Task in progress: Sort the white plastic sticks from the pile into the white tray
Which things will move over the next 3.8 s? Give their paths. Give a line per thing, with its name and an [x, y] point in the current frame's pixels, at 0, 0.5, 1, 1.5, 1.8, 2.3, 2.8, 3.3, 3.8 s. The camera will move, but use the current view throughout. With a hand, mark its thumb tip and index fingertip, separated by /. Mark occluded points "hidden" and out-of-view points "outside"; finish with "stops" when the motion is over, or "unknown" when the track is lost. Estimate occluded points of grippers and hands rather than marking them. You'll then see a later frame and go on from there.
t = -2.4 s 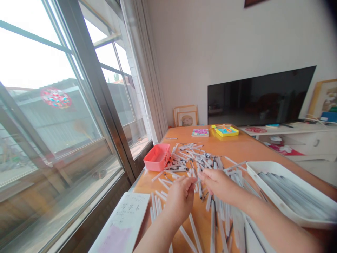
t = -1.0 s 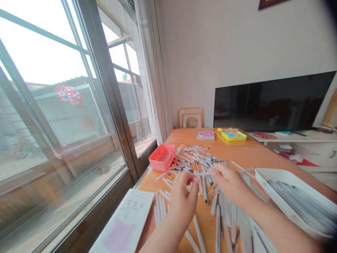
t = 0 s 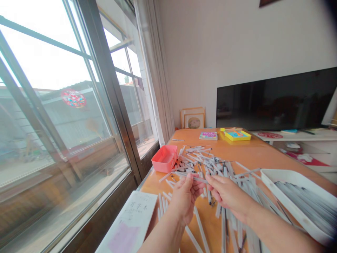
translucent white pen barrel: [198, 179] [181, 177] [185, 178] [194, 179] [201, 182] [205, 184] [205, 183] [208, 185] [203, 175]
small translucent pen cap: hidden hidden hidden [214, 175] [216, 171] [215, 179] [212, 180] [215, 182] [207, 168]
left hand: [190, 173]/[197, 177] [182, 170]/[185, 172] [189, 176]/[192, 178] [197, 180]/[196, 180] [203, 184]/[202, 187] [206, 188]/[206, 190] [206, 185]/[205, 190] [208, 187]/[207, 193] [203, 180]/[203, 184]
right hand: [206, 175]/[209, 190] [208, 189]/[206, 191] [206, 196]/[202, 197] [216, 177]/[215, 176] [220, 171]/[217, 173] [216, 176]/[215, 179] [213, 176]/[215, 182] [215, 179]/[216, 184] [216, 170]/[215, 173]

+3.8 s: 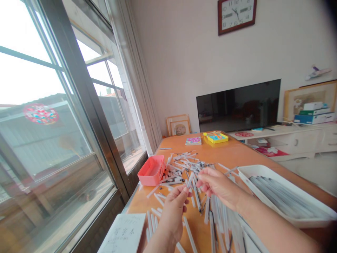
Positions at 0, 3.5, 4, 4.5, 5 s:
white plastic tray: [279, 195] [244, 177] stops
left hand: [188, 189]/[189, 193] [183, 188]/[182, 186] [185, 189]/[184, 187] [191, 193]/[190, 190] [200, 203]/[202, 206]
right hand: [199, 177]/[199, 180] [244, 168]/[249, 170] unknown

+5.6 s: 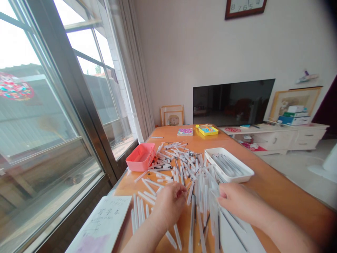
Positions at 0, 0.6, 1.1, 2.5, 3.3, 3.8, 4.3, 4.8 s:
thin pen ink refill: hidden [226, 199] [216, 181] [223, 170] [228, 166] [235, 162] [231, 164] [216, 173]
left hand: [183, 195]/[187, 196] [201, 213]/[205, 210] [206, 203]/[203, 201] [202, 198]/[203, 198] [202, 190]/[203, 192] [201, 188]/[203, 190] stops
right hand: [223, 197]/[228, 201] [221, 189]/[225, 194] [217, 175]/[217, 179] [223, 170]/[222, 173] [230, 166]/[228, 168] [235, 164]/[231, 166] [232, 166]/[227, 169] [219, 172]/[214, 168]

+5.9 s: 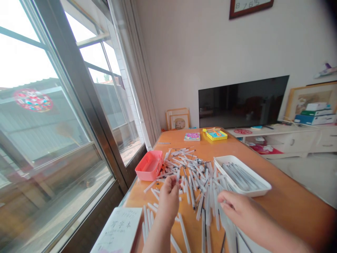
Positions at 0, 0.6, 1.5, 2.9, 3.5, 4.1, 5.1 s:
translucent white pen barrel: [177, 181] [171, 179] [171, 180] [197, 187] [197, 190] [199, 193] [197, 189]
small pen tip: hidden hidden [180, 174] [204, 181] [203, 184] [205, 189] [202, 181]
left hand: [179, 183]/[180, 182] [174, 183]/[175, 181] [173, 186]/[175, 182] [200, 194]/[197, 194] [198, 196]/[199, 195] [198, 199]/[202, 199] [197, 196]/[200, 196]
right hand: [224, 206]/[224, 211] [191, 186]/[187, 186] [182, 176]/[182, 178] [204, 183]/[203, 182] [204, 185]/[203, 185] [206, 189]/[207, 190] [204, 178]/[209, 191]

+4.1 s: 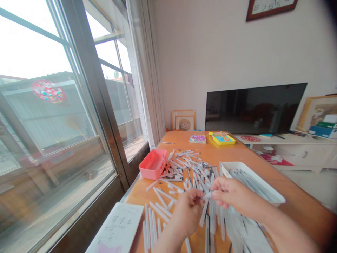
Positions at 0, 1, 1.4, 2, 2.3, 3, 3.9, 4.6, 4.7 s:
translucent white pen barrel: [205, 197] [203, 192] [202, 197] [200, 204] [200, 202] [198, 194] [197, 193] [198, 194] [199, 195]
small pen tip: [212, 193] [209, 185] [205, 188] hidden hidden hidden hidden hidden hidden
left hand: [204, 204]/[208, 203] [203, 200]/[207, 200] [208, 199]/[208, 201] [205, 197]/[207, 202] [204, 194]/[206, 202] [202, 191]/[203, 201] [204, 191]/[202, 199] [203, 191]/[203, 201] [204, 192]/[205, 203]
right hand: [213, 194]/[214, 195] [211, 182]/[216, 196] [208, 185]/[203, 185] [206, 188]/[201, 188] [205, 187]/[206, 196] [202, 185]/[202, 195] [201, 184]/[201, 193] [202, 185]/[202, 192] [202, 186]/[201, 192]

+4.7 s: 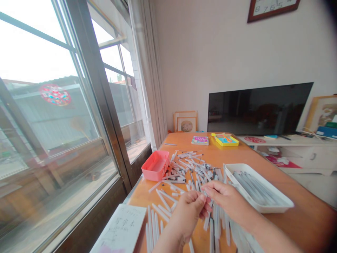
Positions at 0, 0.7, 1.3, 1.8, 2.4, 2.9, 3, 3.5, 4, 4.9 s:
translucent white pen barrel: [203, 197] [203, 194] [202, 194] [190, 202] [174, 188] [174, 188] [174, 188] [176, 189] [184, 190] [186, 186]
small translucent pen cap: hidden hidden hidden hidden hidden [186, 197] [187, 197] [196, 191] [199, 196] [201, 190]
left hand: [208, 194]/[209, 205] [207, 195]/[208, 203] [207, 197]/[209, 205] [189, 184]/[189, 191] [164, 182]/[165, 185] [165, 182]/[166, 185] [167, 183]/[166, 186] [169, 183]/[168, 185] [175, 183]/[173, 186] [181, 182]/[180, 184]
right hand: [206, 188]/[204, 194] [205, 186]/[205, 195] [205, 188]/[207, 197] [208, 184]/[205, 189] [203, 195]/[200, 196] [190, 197]/[191, 194] [190, 197]/[191, 194] [199, 197]/[195, 192] [201, 197]/[199, 200] [204, 190]/[201, 194]

